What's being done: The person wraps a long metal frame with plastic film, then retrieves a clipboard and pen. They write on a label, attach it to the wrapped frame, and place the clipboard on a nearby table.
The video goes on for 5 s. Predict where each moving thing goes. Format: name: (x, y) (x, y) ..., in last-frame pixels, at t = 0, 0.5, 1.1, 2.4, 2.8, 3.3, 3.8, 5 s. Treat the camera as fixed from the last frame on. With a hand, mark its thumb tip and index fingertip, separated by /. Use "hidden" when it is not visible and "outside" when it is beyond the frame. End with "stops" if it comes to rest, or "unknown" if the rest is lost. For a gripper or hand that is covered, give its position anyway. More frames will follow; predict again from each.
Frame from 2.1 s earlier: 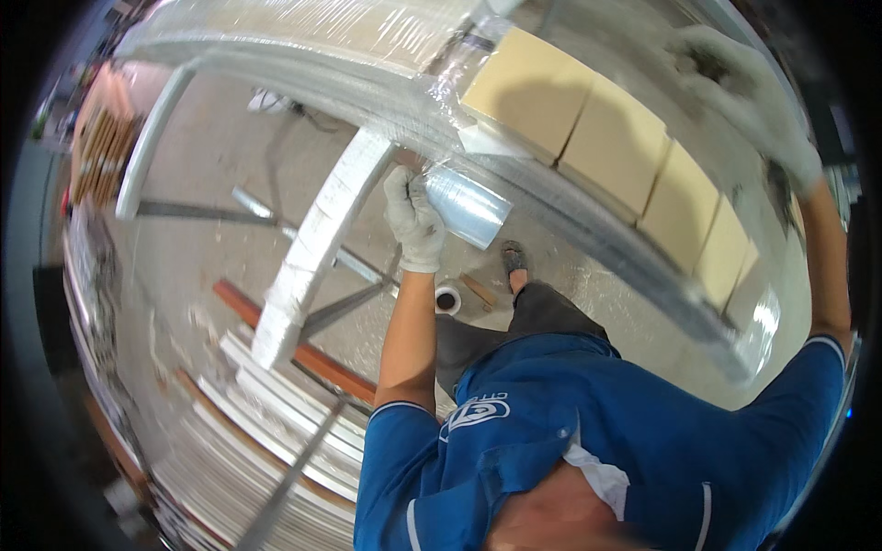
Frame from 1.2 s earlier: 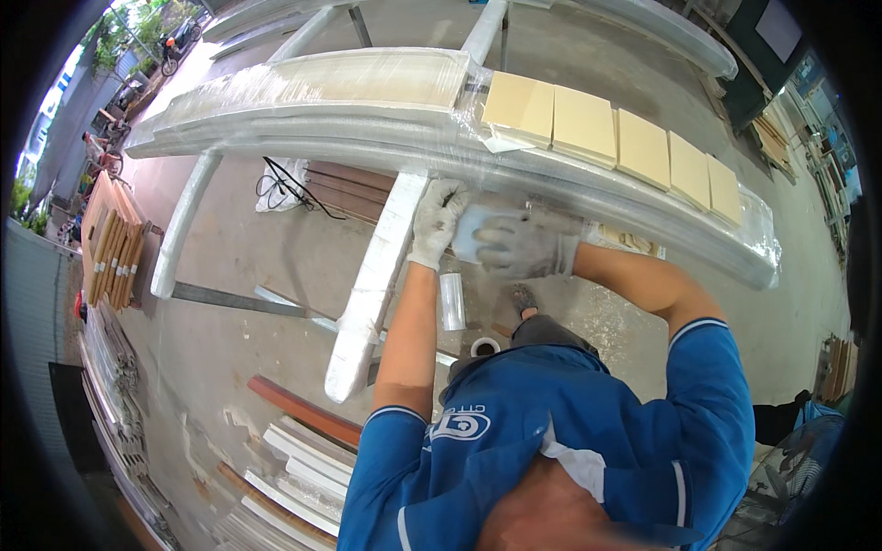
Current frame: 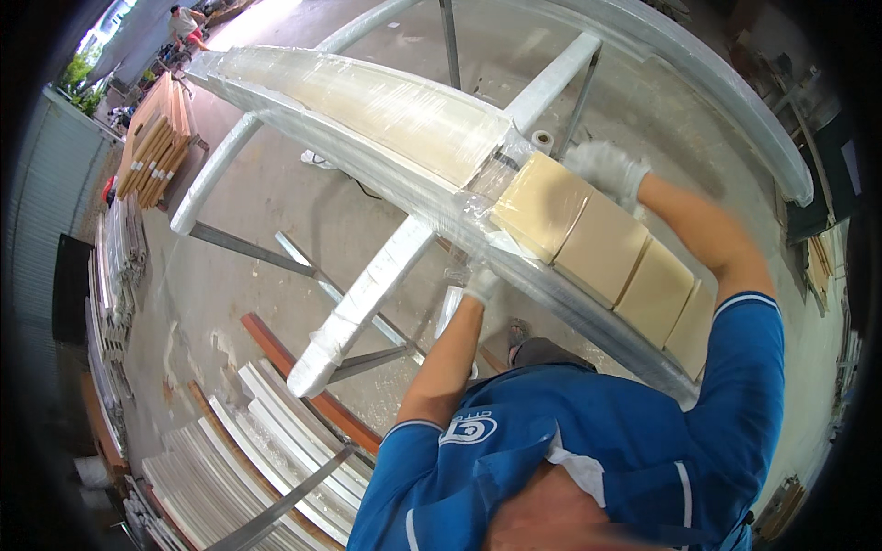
short wide-core stretch film roll: (404, 294) (393, 322) hidden (503, 370) (674, 161) (530, 353) (707, 157) (593, 333)
left hand: (513, 257)/(506, 234) (376, 356)/(360, 297) (536, 271)/(530, 268) (469, 382)/(466, 333) (536, 336)/(533, 339) (499, 344)/(501, 323) (520, 309)/(514, 298) (583, 308)/(578, 292)
right hand: (580, 170)/(576, 165) (613, 211)/(570, 125) (628, 213)/(618, 199) (679, 241)/(657, 173) (692, 159)/(685, 133) (704, 240)/(696, 165) (730, 152)/(730, 117) (658, 252)/(651, 246)

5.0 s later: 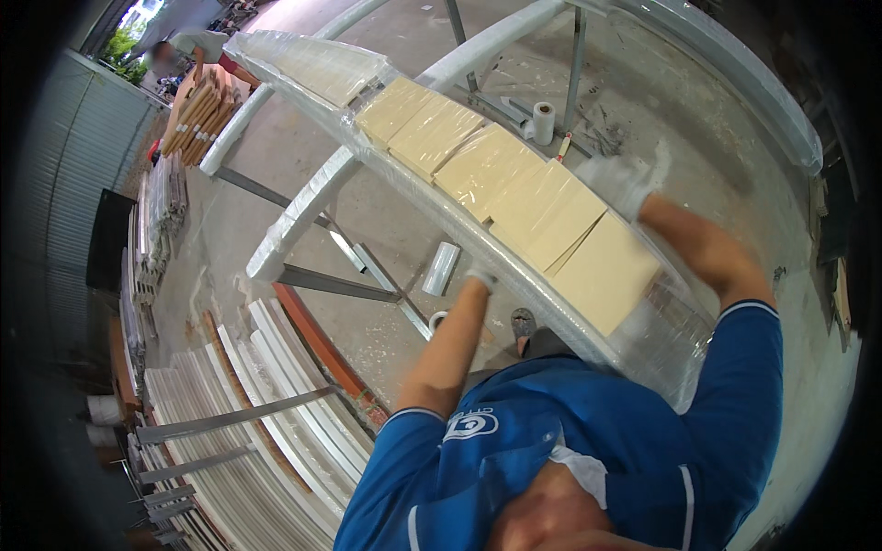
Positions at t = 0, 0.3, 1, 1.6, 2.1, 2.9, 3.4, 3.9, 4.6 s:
short wide-core stretch film roll: (486, 248) (472, 281) (469, 246) (544, 232) (627, 216) (534, 302) (497, 316) (653, 187) (657, 305)
left hand: (493, 232)/(497, 220) (461, 273)/(471, 261) (420, 308)/(409, 248) (508, 261)/(509, 251) (416, 292)/(421, 256) (515, 312)/(520, 298) (466, 361)/(468, 319) (560, 268)/(561, 250) (550, 346)/(510, 263)
right hand: (587, 185)/(581, 180) (582, 130)/(575, 101) (486, 267)/(422, 186) (610, 216)/(595, 193) (654, 193)/(656, 138) (647, 136)/(631, 120) (557, 337)/(533, 253) (685, 188)/(676, 168) (689, 321)/(704, 256)

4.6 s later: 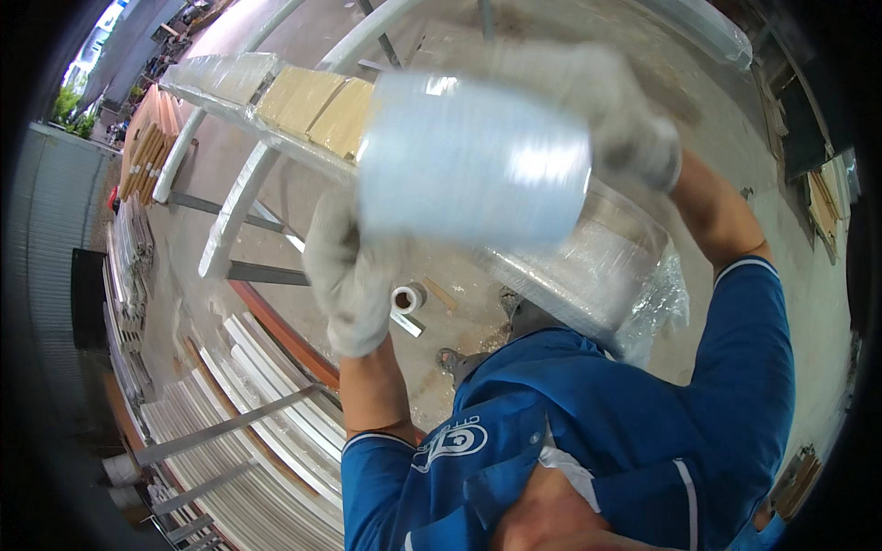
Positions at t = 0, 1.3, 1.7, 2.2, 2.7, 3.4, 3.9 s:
short wide-core stretch film roll: (473, 163) hidden (331, 259) (523, 79) (539, 152) (571, 211) (342, 422)
left hand: (377, 230)/(341, 173) (432, 202)/(434, 198) (297, 277)/(306, 246) (474, 102)/(474, 89) (478, 115)/(472, 110) (420, 315)/(501, 187) (321, 483)/(318, 351)
right hand: (518, 169)/(459, 81) (546, 159)/(533, 142) (506, 115)/(455, 42) (521, 69)/(484, 72) (525, 130)/(517, 132) (653, 193)/(641, 102) (361, 430)/(328, 383)

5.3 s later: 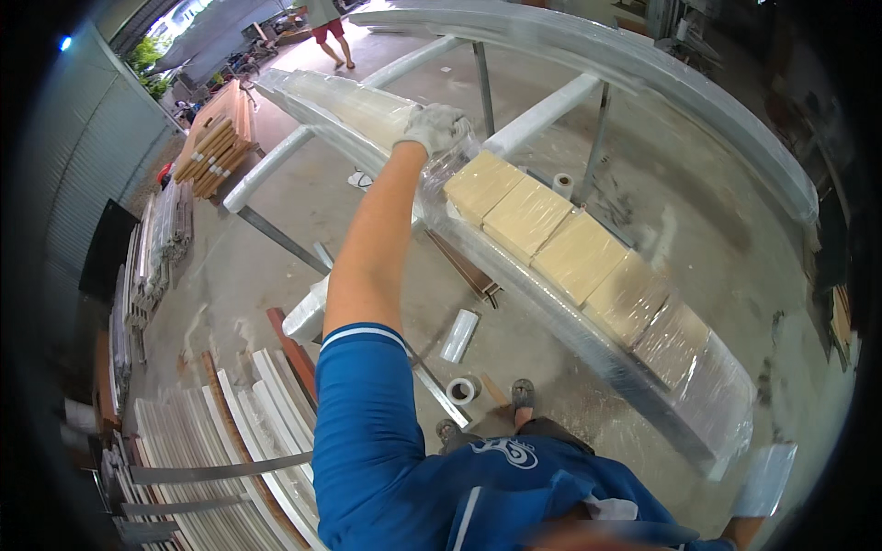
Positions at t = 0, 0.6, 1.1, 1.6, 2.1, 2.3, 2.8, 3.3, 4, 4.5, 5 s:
short wide-core stretch film roll: (765, 481) (757, 300) (677, 254) (679, 270) (577, 381) (523, 412) (476, 447) (490, 458) (350, 441) (275, 423) (297, 448)
long plastic-wrapped frame bundle: (448, 168) (443, 172) (473, 192) (467, 192) (387, 214) (370, 221) (361, 198) (370, 187) (364, 240) (317, 265) (319, 271)
left hand: (463, 123)/(459, 119) (461, 122)/(464, 116) (481, 123)/(461, 132) (447, 130)/(431, 141) (345, 207)/(346, 191) (329, 228)/(333, 211) (364, 161)/(365, 156) (360, 154)/(362, 158) (302, 154)/(305, 157) (248, 226)/(261, 212) (249, 229)/(266, 213)
right hand: (768, 374)/(757, 366) (663, 224)/(664, 232) (599, 234)/(607, 257) (583, 220)/(591, 242) (475, 249)/(529, 243) (436, 267)/(498, 250) (422, 288)/(474, 264) (462, 293)/(502, 262) (385, 312)/(427, 292) (327, 359)/(336, 356) (341, 362)/(339, 360)

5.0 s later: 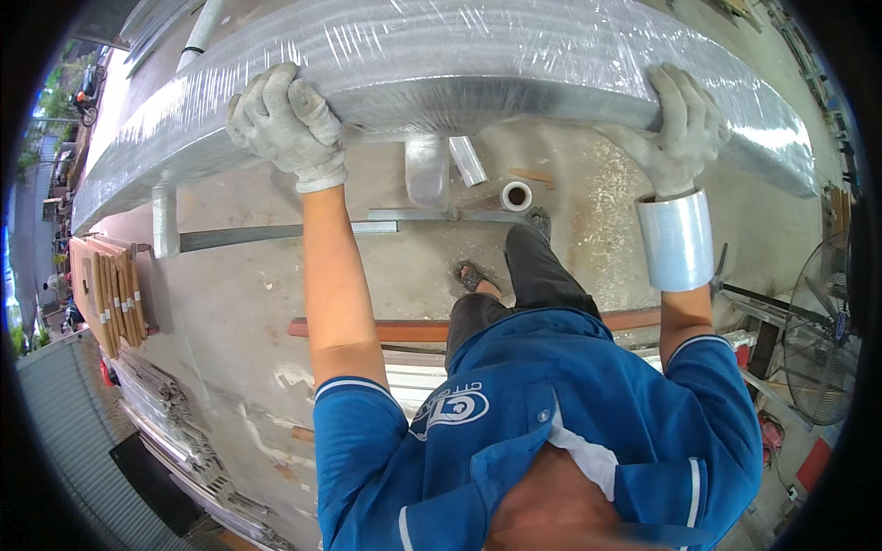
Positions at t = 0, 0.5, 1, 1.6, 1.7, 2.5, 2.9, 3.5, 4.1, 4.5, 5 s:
short wide-core stretch film roll: (677, 241) (685, 239) (764, 298) (633, 301) (614, 285) (524, 227) (569, 254) (640, 324) (687, 295) (695, 155) (704, 133)
long plastic-wrapped frame bundle: (448, 72) (464, 68) (679, 54) stops
long narrow stretch film roll: (467, 160) (467, 160) (467, 160) (467, 160) (467, 160) (462, 158) (508, 177) (627, 232) (647, 169) (627, 90) (609, 53)
short thick stretch film roll: (517, 196) (517, 196) (517, 196) (517, 196) (517, 196) (503, 195) (552, 215) (640, 282) (682, 258) (667, 134) (636, 46)
left hand: (306, 82)/(297, 67) (295, 80)/(286, 65) (588, 229)/(589, 211) (560, 227)/(547, 224) (543, 213)/(530, 210) (479, 171)/(457, 175) (507, 175)/(505, 189) (640, 228)/(627, 243) (667, 166)/(659, 177) (653, 85)/(639, 93) (625, 86)/(610, 87)
right hand: (600, 116)/(651, 70) (600, 115)/(647, 72) (752, 201)/(769, 192) (622, 246)/(620, 241) (606, 234)/(603, 229) (510, 201)/(518, 194) (562, 223)/(564, 220) (647, 291)/(645, 291) (686, 263)/(681, 266) (684, 131)/(680, 131) (682, 109)/(675, 110)

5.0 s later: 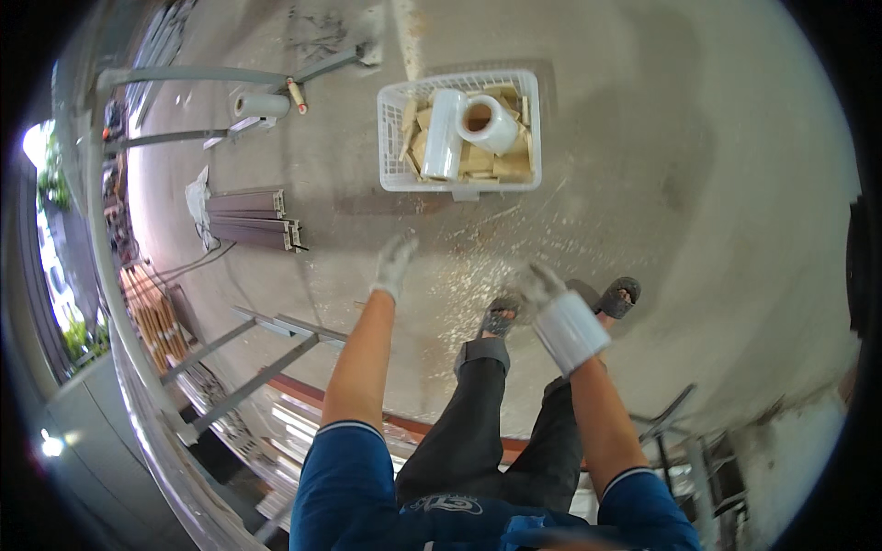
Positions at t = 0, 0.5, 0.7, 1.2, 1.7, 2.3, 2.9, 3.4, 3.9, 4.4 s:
short wide-core stretch film roll: (571, 332) (795, 295) (835, 208) hidden hidden hidden hidden outside (230, 39) (293, 85)
yellow and red utility knife: (296, 95) (296, 95) (296, 95) (296, 95) (296, 95) (296, 95) (296, 95) (296, 95) (296, 95) (272, 105)
left hand: (409, 245)/(402, 236) (518, 345)/(510, 340) (536, 313)/(531, 312) (477, 19)/(472, 27) outside/(545, 5) outside outside (73, 74)/(70, 84) (88, 95)/(86, 115) (101, 103)/(96, 118)
right hand: (525, 284)/(535, 263) (758, 255)/(753, 248) (798, 155)/(789, 152) (780, 52)/(781, 70) unknown

